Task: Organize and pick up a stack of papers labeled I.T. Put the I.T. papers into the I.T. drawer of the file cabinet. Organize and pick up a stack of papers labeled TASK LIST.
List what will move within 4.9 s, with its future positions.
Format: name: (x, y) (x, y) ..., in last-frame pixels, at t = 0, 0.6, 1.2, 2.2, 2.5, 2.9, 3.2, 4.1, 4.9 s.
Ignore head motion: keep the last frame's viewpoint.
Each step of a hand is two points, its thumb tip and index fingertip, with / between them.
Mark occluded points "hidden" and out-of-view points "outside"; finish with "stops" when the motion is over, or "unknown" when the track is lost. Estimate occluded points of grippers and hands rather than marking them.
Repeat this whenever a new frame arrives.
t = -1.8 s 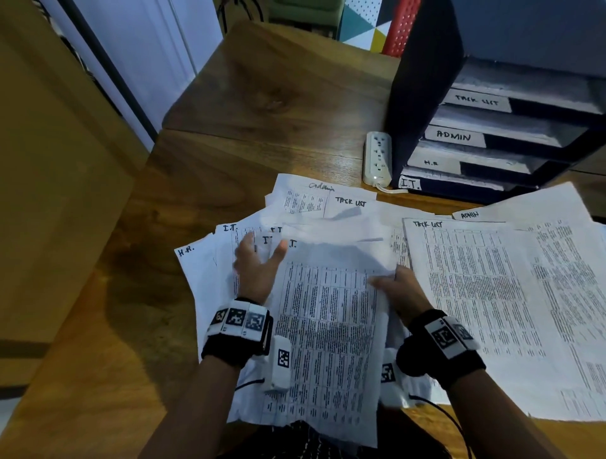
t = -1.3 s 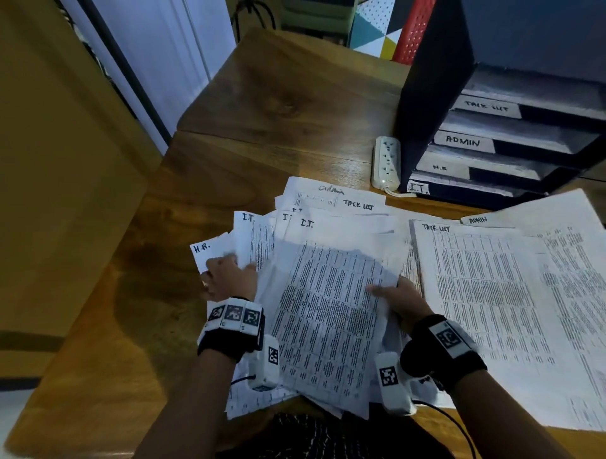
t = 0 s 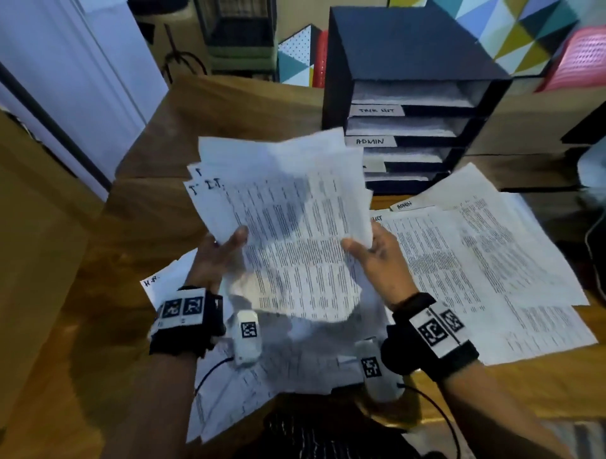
stack of papers labeled I.T.: (289, 227) (336, 241) (345, 209) (401, 248) (400, 218) (392, 195) (388, 184) hidden hidden
stack of papers labeled TASK LIST: (440, 274) (440, 274) (440, 274) (440, 274) (440, 274) (440, 274) (440, 274) (437, 272) (392, 268)
left hand: (248, 225)/(238, 223) (275, 159)/(271, 154) (287, 170)/(283, 159) (370, 242)/(359, 238) (366, 214)/(365, 219) (363, 196)/(353, 199) (351, 192)/(356, 189) (390, 246)/(393, 243) (298, 261)/(302, 263)
right hand: (343, 234)/(345, 212) (405, 193)/(454, 147) (441, 188)/(447, 160) (451, 237)/(447, 239) (452, 228)/(449, 232) (436, 203)/(443, 196) (423, 190)/(427, 183) (455, 255)/(466, 241) (435, 245)/(436, 246)

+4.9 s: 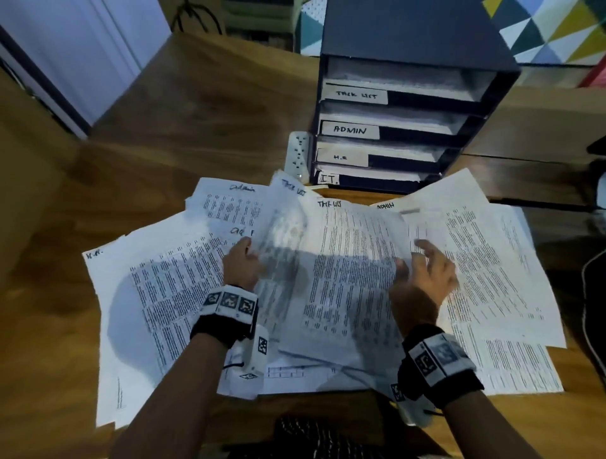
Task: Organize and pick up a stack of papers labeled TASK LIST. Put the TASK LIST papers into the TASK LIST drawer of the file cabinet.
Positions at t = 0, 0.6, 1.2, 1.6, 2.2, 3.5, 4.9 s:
stack of papers labeled TASK LIST: (341, 279) (329, 297) (340, 309) (344, 311) (376, 302) (378, 231) (394, 87)
left hand: (254, 254)/(257, 257) (235, 249)/(235, 251) (269, 229)/(292, 252) (291, 257)/(295, 263) (276, 256)/(280, 260) (338, 237)/(341, 223) (350, 111)/(345, 78)
right hand: (397, 259)/(401, 259) (359, 281)/(374, 281) (380, 302)/(381, 291) (393, 300)/(403, 285) (441, 316)/(442, 305) (430, 255)/(438, 237) (444, 84)/(448, 70)

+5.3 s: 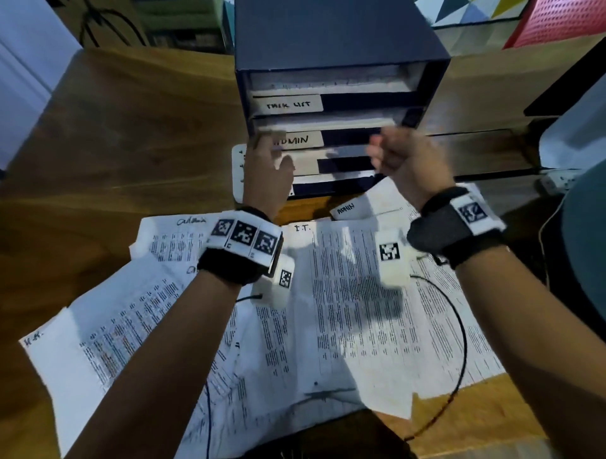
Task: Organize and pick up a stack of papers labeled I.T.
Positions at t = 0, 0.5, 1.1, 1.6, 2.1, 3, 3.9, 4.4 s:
stack of papers labeled I.T.: (355, 303) (359, 305) (385, 309) (349, 317) (351, 324) (321, 362) (316, 392) (298, 382)
left hand: (282, 152)/(284, 137) (319, 288)/(316, 298) (271, 286)/(275, 303) (267, 290)/(269, 284) (238, 265)/(238, 257) (256, 320)/(249, 305) (201, 306)/(207, 292) (200, 294)/(168, 267)
right hand: (389, 145)/(385, 136) (397, 290)/(415, 271) (441, 284)/(440, 283) (391, 290)/(403, 285) (396, 291)/(398, 294) (345, 301)/(353, 276) (363, 340)/(366, 333) (346, 320)/(344, 315)

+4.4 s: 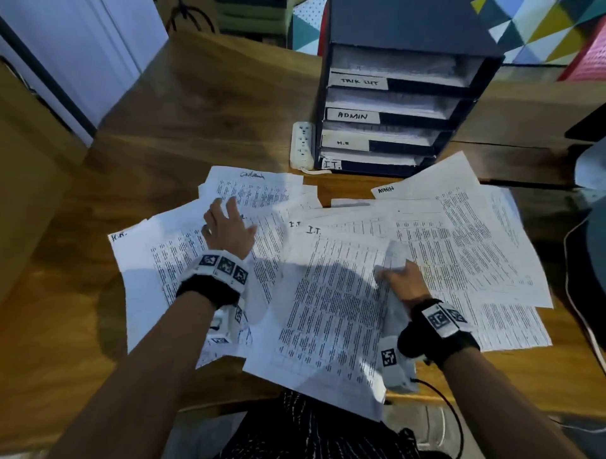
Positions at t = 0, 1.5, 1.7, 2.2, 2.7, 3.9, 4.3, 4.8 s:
stack of papers labeled I.T.: (327, 312) (347, 277) (346, 272) (363, 265) (364, 254) (366, 271) (361, 268) (371, 183)
stack of papers labeled H.R.: (161, 274) (161, 274) (161, 274) (161, 274) (161, 274) (161, 274) (265, 271) (275, 253)
left hand: (257, 225)/(235, 199) (313, 237)/(307, 258) (297, 252)/(294, 258) (297, 255)/(294, 239) (307, 236)/(311, 256) (310, 240)/(321, 230) (241, 238)/(247, 244) (279, 255)/(277, 234)
right hand: (375, 273)/(374, 269) (376, 259)/(378, 257) (403, 257)/(435, 257) (471, 183)/(467, 179) (407, 233)/(410, 256) (398, 254)/(399, 253) (394, 259)/(394, 249) (421, 181)/(417, 172)

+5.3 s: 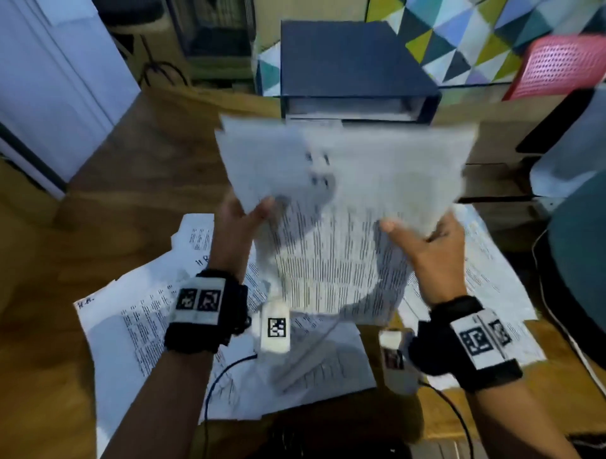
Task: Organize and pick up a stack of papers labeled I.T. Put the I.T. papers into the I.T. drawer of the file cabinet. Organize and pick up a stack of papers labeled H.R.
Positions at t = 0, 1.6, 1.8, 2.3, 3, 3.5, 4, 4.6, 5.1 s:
stack of papers labeled I.T.: (336, 218) (346, 240) (343, 223) (337, 197) (343, 186) hidden hidden hidden hidden
stack of papers labeled H.R.: (142, 336) (142, 336) (142, 336) (142, 336) (269, 322) (279, 315) (297, 316) (252, 351) (238, 328)
left hand: (283, 199)/(271, 185) (306, 227)/(301, 226) (303, 208)/(297, 209) (303, 205)/(298, 208) (240, 239)/(240, 235) (224, 298)/(221, 307) (181, 292)/(183, 290) (125, 326)/(89, 332) (80, 303)/(93, 311)
right hand: (381, 222)/(403, 203) (388, 248)/(387, 247) (384, 250)/(382, 254) unknown

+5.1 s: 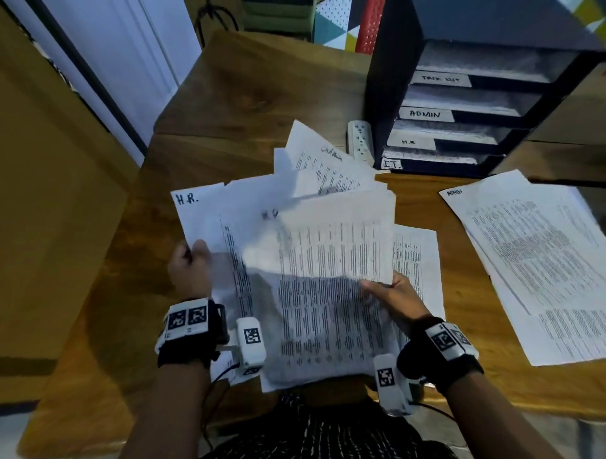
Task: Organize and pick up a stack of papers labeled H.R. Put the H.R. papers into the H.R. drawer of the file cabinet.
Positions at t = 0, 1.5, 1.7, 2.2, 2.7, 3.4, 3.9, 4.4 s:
stack of papers labeled H.R.: (308, 284) (351, 300) (361, 265) (401, 242) (430, 261) (458, 214) (459, 156) (458, 138)
left hand: (197, 237)/(205, 247) (290, 242)/(259, 239) (327, 229)/(307, 225) (383, 208)/(355, 187) (383, 219)/(380, 221) (410, 197)/(407, 212) (410, 152)/(393, 156) (416, 146)/(419, 143)
right hand: (357, 283)/(358, 272) (387, 288)/(390, 295) (398, 258)/(401, 270) (437, 224)/(457, 205) (493, 231)/(495, 223) (511, 232)/(507, 223) (507, 176)/(514, 168) (505, 144)/(502, 141)

